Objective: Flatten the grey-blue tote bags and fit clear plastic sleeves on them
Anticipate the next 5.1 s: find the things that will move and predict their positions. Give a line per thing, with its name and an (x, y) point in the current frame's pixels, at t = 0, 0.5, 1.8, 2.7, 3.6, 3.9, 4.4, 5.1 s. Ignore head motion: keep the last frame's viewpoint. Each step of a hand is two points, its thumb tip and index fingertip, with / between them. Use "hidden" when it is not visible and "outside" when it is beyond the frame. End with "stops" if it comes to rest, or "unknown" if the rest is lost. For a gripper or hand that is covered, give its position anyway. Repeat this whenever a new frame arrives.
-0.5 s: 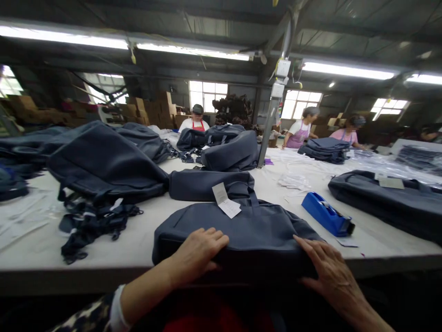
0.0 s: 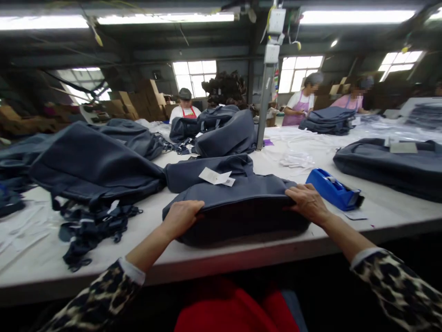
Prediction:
grey-blue tote bag with paper tags: (236, 208) (240, 208) (232, 205) (232, 207) (235, 206) (232, 206) (229, 207) (226, 205)
left hand: (201, 211)/(198, 210) (198, 212)/(197, 214) (198, 221)/(213, 212) (240, 227)/(253, 213) (261, 232)/(279, 225) (261, 233)/(279, 226) (259, 234)/(279, 228) (279, 234)/(281, 232)
right hand: (286, 202)/(292, 197) (289, 207)/(291, 196) (295, 212)/(295, 211) (295, 221)/(288, 218) (321, 206)/(312, 210) (305, 191)/(297, 203) (293, 191)/(292, 203) (293, 200)/(299, 204)

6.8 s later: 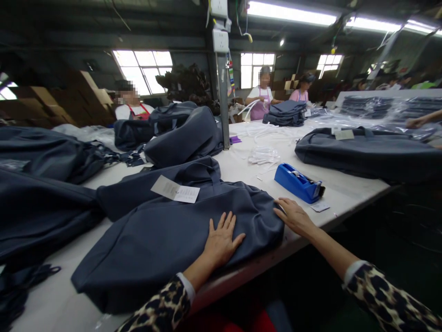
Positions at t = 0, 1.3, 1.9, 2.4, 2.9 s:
left hand: (243, 234)/(237, 216) (259, 233)/(257, 211) (259, 233)/(256, 211) (261, 241)/(262, 217) (267, 244)/(266, 221)
right hand: (273, 209)/(272, 203) (255, 190)/(255, 193) (251, 196)/(254, 200) (259, 181)/(266, 192) (253, 206)/(249, 199)

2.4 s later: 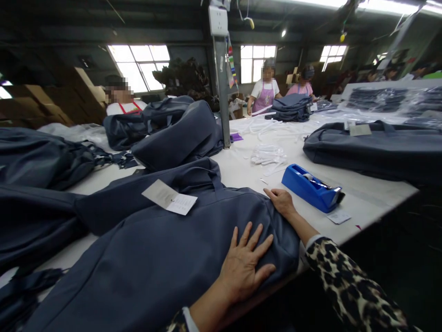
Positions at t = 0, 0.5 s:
grey-blue tote bag with paper tags: (176, 260) (160, 268)
left hand: (273, 268)/(273, 236) (280, 274)/(277, 240)
right hand: (266, 187)/(274, 200) (261, 223)/(256, 212)

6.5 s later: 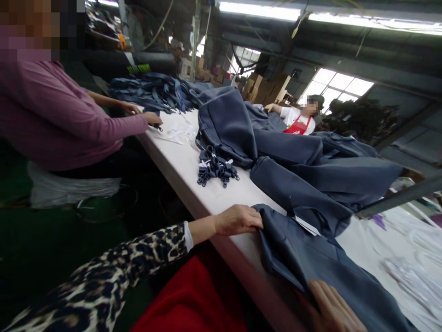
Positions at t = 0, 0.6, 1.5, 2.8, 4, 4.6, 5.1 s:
grey-blue tote bag with paper tags: (325, 272) (333, 288) (328, 285) (331, 292) (308, 272) (309, 273) (304, 255)
left hand: (258, 234)/(263, 236) (246, 263)/(266, 246) (276, 253)/(290, 256) (283, 278)/(283, 276) (277, 289)/(293, 296) outside outside

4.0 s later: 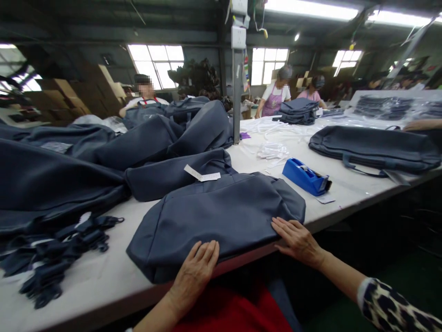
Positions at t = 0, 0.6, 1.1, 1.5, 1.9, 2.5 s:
grey-blue tote bag with paper tags: (220, 217) (215, 220) (209, 210) (213, 211) (210, 213) (215, 207)
left hand: (211, 256)/(222, 244) (259, 219)/(263, 213) (272, 208)/(272, 189) (270, 206)/(266, 183) (270, 206)/(266, 183) (269, 210)/(265, 188)
right hand: (277, 239)/(271, 224) (276, 239)/(263, 231) (277, 211)/(270, 205) (269, 179)/(271, 183) (268, 180)/(274, 186) (272, 171)/(281, 181)

